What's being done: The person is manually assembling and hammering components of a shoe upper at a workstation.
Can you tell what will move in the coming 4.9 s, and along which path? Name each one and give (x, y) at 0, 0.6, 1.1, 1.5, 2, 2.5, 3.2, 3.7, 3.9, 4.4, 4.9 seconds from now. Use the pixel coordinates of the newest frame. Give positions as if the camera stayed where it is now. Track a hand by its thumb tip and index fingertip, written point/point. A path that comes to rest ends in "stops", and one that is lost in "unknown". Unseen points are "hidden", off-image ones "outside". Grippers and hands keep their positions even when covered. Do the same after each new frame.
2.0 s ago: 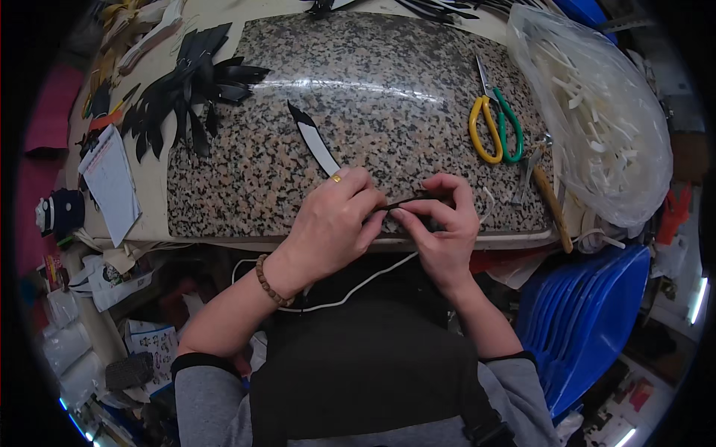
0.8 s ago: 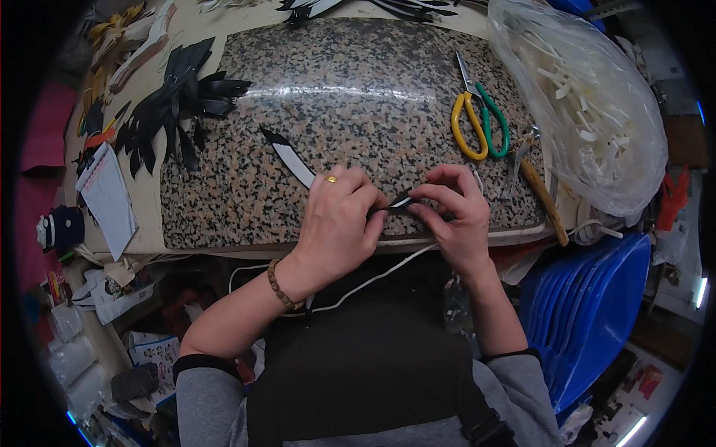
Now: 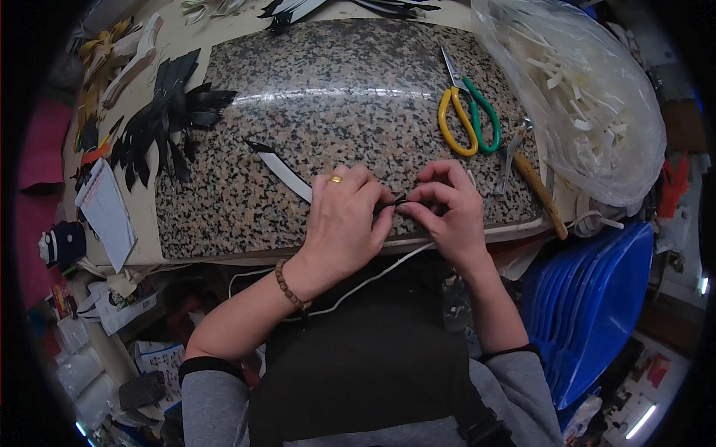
black Y-shaped sandal strap with white lining: (302, 190) (304, 192) (289, 179) (291, 182) (278, 200) (334, 225) (301, 196) (328, 225) (332, 223) (331, 225) (325, 219)
wooden-handled hammer: (530, 177) (530, 177) (530, 177) (530, 177) (530, 177) (546, 160) (428, 230) (424, 228) (423, 214) (432, 212) (427, 231)
left hand: (384, 211)/(383, 204) (385, 210)/(386, 201) (357, 216)/(356, 209) (358, 216)/(358, 207) (362, 210)/(359, 200) (350, 230)/(350, 201) (350, 232)/(352, 209) (350, 232)/(343, 211) (350, 231)/(341, 217) (353, 230)/(344, 215) (345, 213)/(339, 212)
right hand: (403, 209)/(411, 194) (403, 211)/(410, 195) (377, 218)/(381, 202) (381, 218)/(393, 201) (415, 205)/(431, 178) (535, 175)/(539, 164) (416, 234)/(412, 223) (408, 229)/(401, 216) (410, 224)/(404, 209) (432, 221)/(431, 204) (432, 234)/(406, 203)

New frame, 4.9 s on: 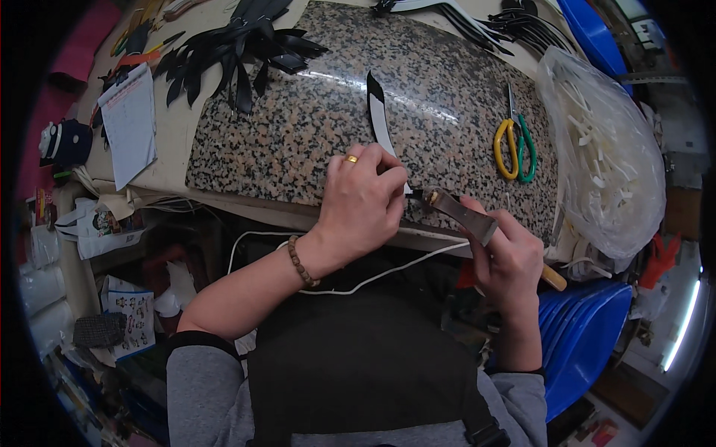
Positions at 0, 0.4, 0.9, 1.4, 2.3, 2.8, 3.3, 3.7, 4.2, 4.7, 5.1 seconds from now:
black Y-shaped sandal strap with white lining: (406, 188) (406, 182) (401, 182) (399, 175) (421, 133) outside stops
wooden-handled hammer: (477, 227) (460, 221) (463, 220) (455, 225) (542, 212) (537, 206) (538, 203) (546, 211) stops
black Y-shaped leather strap: hidden hidden hidden hidden hidden hidden (260, 36) (364, 26) (406, 165) stops
left hand: (395, 195)/(392, 192) (394, 189)/(392, 186) (390, 194)/(384, 195) (385, 187)/(380, 190) (389, 128)/(385, 111) outside (258, 40)/(248, 36) (312, 10)/(309, 1) (383, 178)/(399, 165) (380, 199)/(398, 177) (373, 198)/(395, 178)
right hand: (473, 233)/(464, 199) (457, 226)/(447, 193) (457, 224)/(446, 190) (452, 223)/(445, 196) (534, 203)/(545, 197) (528, 205)/(540, 197) (531, 202)/(543, 196) (556, 209)/(565, 202) (436, 182)/(440, 169) (419, 194)/(418, 188) (421, 188)/(417, 182)

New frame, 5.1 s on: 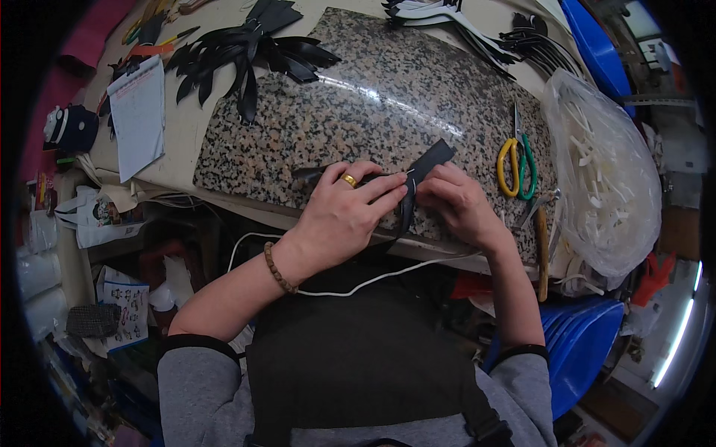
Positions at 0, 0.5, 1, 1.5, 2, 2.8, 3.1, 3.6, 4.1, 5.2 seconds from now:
black Y-shaped leather strap: (411, 182) (413, 183) (415, 162) (420, 158) (435, 146) stops
white V-shaped lining piece: hidden hidden hidden (615, 212) (466, 192) (472, 168) (432, 166) (421, 168) (420, 168) (396, 170)
left hand: (378, 208)/(401, 191) (375, 200)/(403, 189) (378, 198)/(403, 175) (400, 190)/(412, 159) (453, 196)/(462, 181) (414, 163)/(428, 141) (413, 172)/(409, 167) (406, 173)/(401, 165) (405, 174)/(404, 162) (373, 185)/(397, 166)
right hand: (425, 202)/(422, 195) (404, 226)/(424, 203) (579, 189)/(584, 186) (613, 199)/(622, 189) (455, 253)/(460, 228) (472, 182)/(459, 173) (442, 171)/(438, 175) (431, 176)/(430, 187) (429, 175)/(430, 188) (419, 216)/(415, 222)

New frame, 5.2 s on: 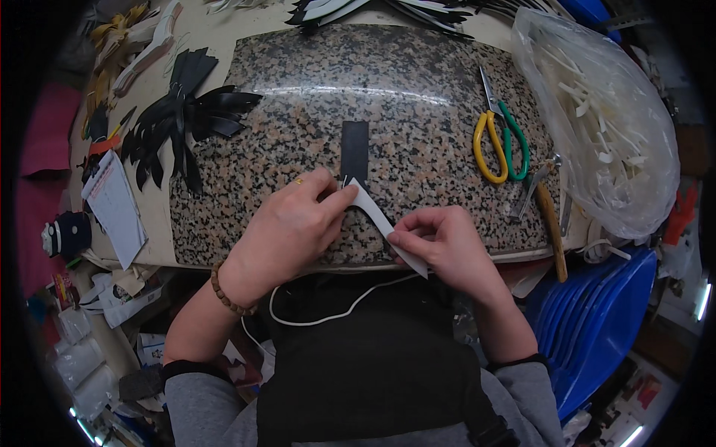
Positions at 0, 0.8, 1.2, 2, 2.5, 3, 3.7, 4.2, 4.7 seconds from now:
black Y-shaped leather strap: (354, 170) (343, 178) (344, 178) (345, 179) (377, 156) (368, 152) (359, 161) (355, 168) (351, 176)
white V-shaped lining piece: (357, 192) (356, 204) (346, 192) (344, 192) (387, 192) (355, 210) (352, 212) (347, 216) (338, 224)
left hand: (336, 216)/(353, 191) (333, 231)/(358, 202) (331, 247)/(373, 213) (342, 257)/(399, 237) (360, 216)/(386, 167) (298, 242)/(303, 227) (290, 248)/(290, 238) (290, 249)/(288, 229) (290, 249)/(286, 229)
right hand: (395, 234)/(395, 239) (400, 243)/(403, 244) (414, 244)/(416, 250) (421, 251)/(437, 260) (406, 191)/(412, 180) (372, 211)/(363, 194) (370, 209)/(365, 199) (360, 214)/(362, 201) (342, 234)/(341, 216)

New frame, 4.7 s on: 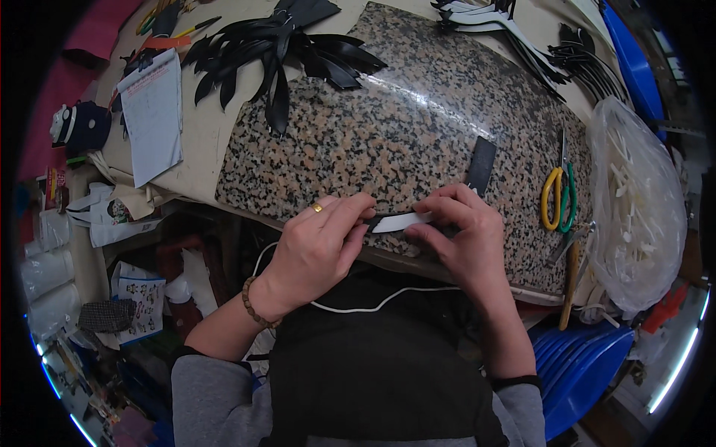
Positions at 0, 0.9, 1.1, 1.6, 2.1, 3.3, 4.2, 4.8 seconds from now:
black Y-shaped leather strap: (477, 181) (479, 159) (475, 187) (471, 177) (455, 227) (452, 221) (459, 229) (454, 229)
white V-shaped lining piece: (418, 218) (422, 213) (470, 201) (464, 204) (422, 183) (428, 204) (418, 193) (412, 188)
long white cord: (376, 311) (376, 311) (376, 311) (382, 295) (401, 322) (420, 318) (436, 329) (436, 329)
yellow and green scissors: (562, 182) (562, 182) (562, 182) (562, 182) (562, 182) (562, 182) (561, 181) (475, 300)
left hand: (359, 226)/(369, 205) (362, 241)/(377, 224) (371, 223)/(390, 212) (469, 242)/(475, 209) (416, 242)/(448, 224) (416, 250)/(447, 226) (426, 240)/(446, 228) (428, 240)/(444, 231)
right hand: (413, 229)/(419, 212) (437, 209)/(460, 195) (506, 195)/(513, 192) (506, 289)/(516, 290) (541, 278)/(540, 271) (493, 238)/(497, 236) (550, 196)/(558, 201) (442, 318)/(452, 314)

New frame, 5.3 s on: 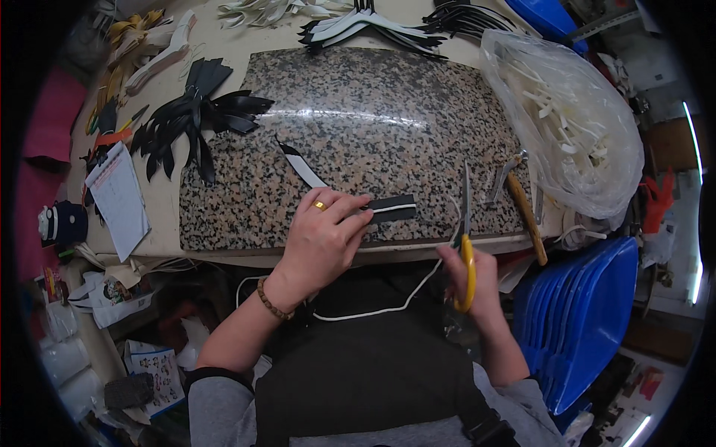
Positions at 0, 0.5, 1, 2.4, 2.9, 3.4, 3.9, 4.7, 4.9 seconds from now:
black Y-shaped leather strap: (376, 208) (381, 208) (380, 210) (375, 213) (383, 210) (390, 208) (399, 207) (384, 211) (378, 212)
yellow and green scissors: (465, 246) (457, 139) stops
left hand: (361, 228)/(367, 216) (368, 211)/(370, 197) (367, 211)/(364, 204) (365, 219)/(362, 210) (372, 215)/(371, 207) (382, 213)/(381, 205) (390, 211)/(390, 204) (371, 216)/(370, 207) (365, 218)/(366, 209)
right hand: (436, 247)/(445, 267) (463, 164)/(473, 154) (418, 230)/(397, 205) (384, 218)/(391, 210) (397, 218)/(405, 203) (403, 215)/(413, 203) (404, 215)/(415, 197) (406, 216)/(414, 202) (393, 220)/(400, 203)

